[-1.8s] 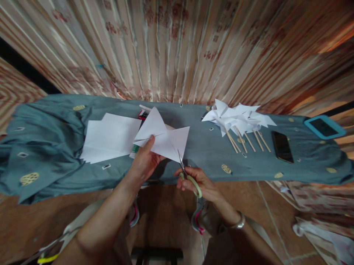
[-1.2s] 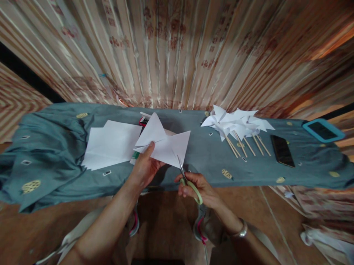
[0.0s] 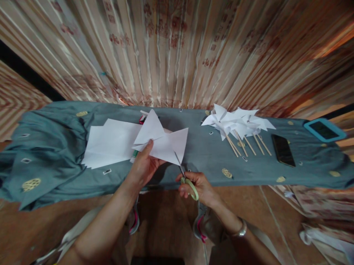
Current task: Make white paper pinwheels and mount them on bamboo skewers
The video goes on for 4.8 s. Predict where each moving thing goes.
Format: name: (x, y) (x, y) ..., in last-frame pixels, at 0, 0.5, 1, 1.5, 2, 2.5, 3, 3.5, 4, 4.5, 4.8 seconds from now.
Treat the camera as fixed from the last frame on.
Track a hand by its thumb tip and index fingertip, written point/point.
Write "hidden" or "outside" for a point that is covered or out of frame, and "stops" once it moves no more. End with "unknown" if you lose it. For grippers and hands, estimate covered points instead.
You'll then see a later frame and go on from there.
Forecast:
white paper square with diagonal cuts: (163, 140) (167, 142) (169, 144) (170, 144) (173, 146) (174, 147) (174, 147) (173, 144) (178, 142) (174, 148) (173, 148)
green-handled scissors: (185, 179) (186, 178) (186, 177) (187, 176) (188, 176) (189, 175) (189, 175) (190, 182) (220, 165) (217, 152) (217, 150)
left hand: (154, 140)/(159, 135) (160, 143)/(164, 138) (162, 144)/(166, 140) (163, 146)/(167, 141) (165, 148)/(169, 141) (166, 148)/(171, 142) (167, 148)/(170, 142) (166, 143)/(169, 137) (170, 146)/(173, 141) (164, 150)/(159, 140) (165, 159)/(167, 146)
right hand: (177, 187)/(176, 184) (178, 186)/(177, 183) (176, 187)/(177, 180) (176, 186)/(177, 180) (177, 185)/(178, 179) (178, 183)/(178, 178) (177, 182)/(180, 180) (181, 186)/(179, 182) (211, 170)/(215, 165) (221, 160)/(222, 152) (217, 152)/(216, 146)

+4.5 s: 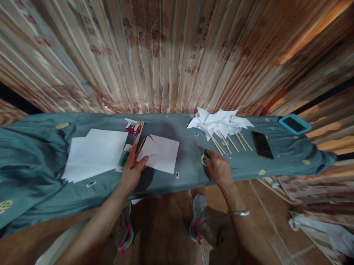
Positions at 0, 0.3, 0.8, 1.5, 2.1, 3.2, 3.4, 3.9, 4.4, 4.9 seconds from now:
white paper square with diagonal cuts: (160, 153) (160, 153) (159, 153) (167, 154) (166, 155) (169, 158) stops
green and white glue stick: (124, 158) (124, 158) (124, 158) (124, 158) (124, 158) (126, 157) (126, 156) (133, 154) (162, 153) (175, 150)
white glue stick cap: (128, 148) (128, 148) (128, 148) (128, 148) (128, 148) (129, 148) (129, 148) (133, 144) (152, 150) (158, 156)
left hand: (150, 156)/(145, 147) (152, 165)/(153, 151) (162, 170)/(164, 160) (155, 164)/(162, 153) (157, 164)/(162, 152) (136, 155)/(136, 141) (131, 154)/(130, 141) (134, 152)/(129, 136) (158, 152)/(156, 146) (169, 158)/(167, 148)
right hand: (207, 160)/(208, 152) (203, 154)/(201, 148) (174, 155)/(174, 144) (160, 163)/(160, 150) (163, 159)/(165, 147) (178, 156)/(179, 145) (182, 153)/(183, 144) (172, 155)/(171, 147) (167, 156)/(168, 151) (180, 154)/(180, 148)

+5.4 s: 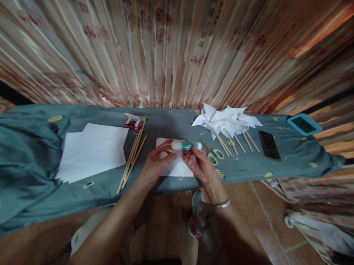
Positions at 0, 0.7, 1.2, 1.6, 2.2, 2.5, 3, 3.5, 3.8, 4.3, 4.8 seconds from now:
green and white glue stick: (186, 146) (186, 149) (180, 152) stops
left hand: (176, 154)/(175, 143) (167, 168)/(177, 161) (167, 169)/(179, 160) (167, 169)/(179, 159) (168, 170)/(179, 162) stops
right hand: (193, 147)/(191, 146) (181, 153)/(183, 150) (176, 155)/(178, 151) (175, 155)/(178, 155) (173, 156)/(176, 155) (173, 158)/(176, 156) (174, 160)/(175, 157) (175, 160)/(176, 156) (175, 160)/(177, 157) (176, 158)/(178, 156) (175, 157)/(177, 155)

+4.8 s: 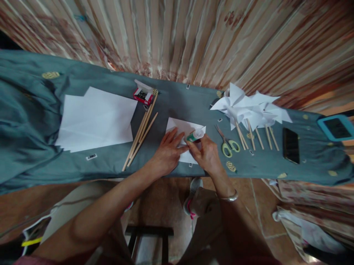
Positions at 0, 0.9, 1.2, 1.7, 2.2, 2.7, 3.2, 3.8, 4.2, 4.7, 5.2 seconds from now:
green and white glue stick: (193, 136) (190, 137) (193, 137) (224, 136) (207, 146) (201, 145) (189, 149) (167, 152) (128, 127) (130, 128) (132, 129)
white glue stick cap: hidden hidden hidden hidden (179, 146) (181, 146) (171, 148) (157, 140) (129, 113) (134, 116) (139, 119)
left hand: (176, 154)/(190, 147) (177, 154)/(190, 148) (176, 153)/(189, 148) (177, 137)/(183, 133) (179, 145)/(183, 137) (184, 149)/(182, 136) (175, 150)/(173, 138) (169, 152)/(168, 142) (135, 126)/(131, 120) (158, 144)/(157, 128) (180, 163)/(182, 159)
right hand: (187, 141)/(190, 139) (186, 140)/(186, 137) (188, 143)/(189, 141) (223, 133)/(219, 133) (212, 145)/(205, 143) (203, 147)/(200, 141) (197, 150)/(193, 144) (172, 157)/(163, 159) (197, 145)/(191, 141) (197, 167)/(198, 151) (193, 171)/(193, 153)

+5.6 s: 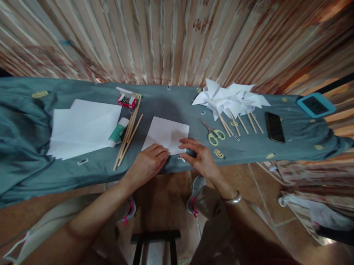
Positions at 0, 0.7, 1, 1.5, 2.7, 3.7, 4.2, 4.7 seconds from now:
white paper square with diagonal cuts: (167, 136) (166, 136) (166, 136) (166, 135) (166, 136) (166, 137) (169, 140) (165, 143)
left hand: (168, 158)/(170, 156) (165, 158)/(172, 152) (166, 157)/(172, 152) (167, 156)/(172, 152) (166, 156)/(170, 153) (166, 156)/(170, 153) (161, 156)/(167, 146) (148, 144)/(154, 137)
right hand: (180, 155)/(177, 149) (174, 147)/(172, 145) (175, 148)/(170, 147) (175, 149)/(168, 146) (175, 149)/(168, 145) (185, 130)/(185, 118) (189, 130)/(187, 124) (188, 148)/(187, 144)

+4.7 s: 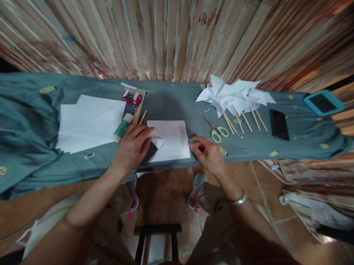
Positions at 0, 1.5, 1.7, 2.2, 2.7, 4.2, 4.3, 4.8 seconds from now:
left hand: (152, 140)/(158, 133) (167, 160)/(175, 149) (167, 163)/(175, 156) (168, 161)/(174, 152) stops
right hand: (191, 145)/(190, 140) (177, 147)/(175, 145) (176, 147)/(174, 147) (176, 148)/(175, 148) (176, 146)/(175, 148) (174, 145)/(168, 145) (174, 145)/(168, 145) (174, 147)/(165, 146)

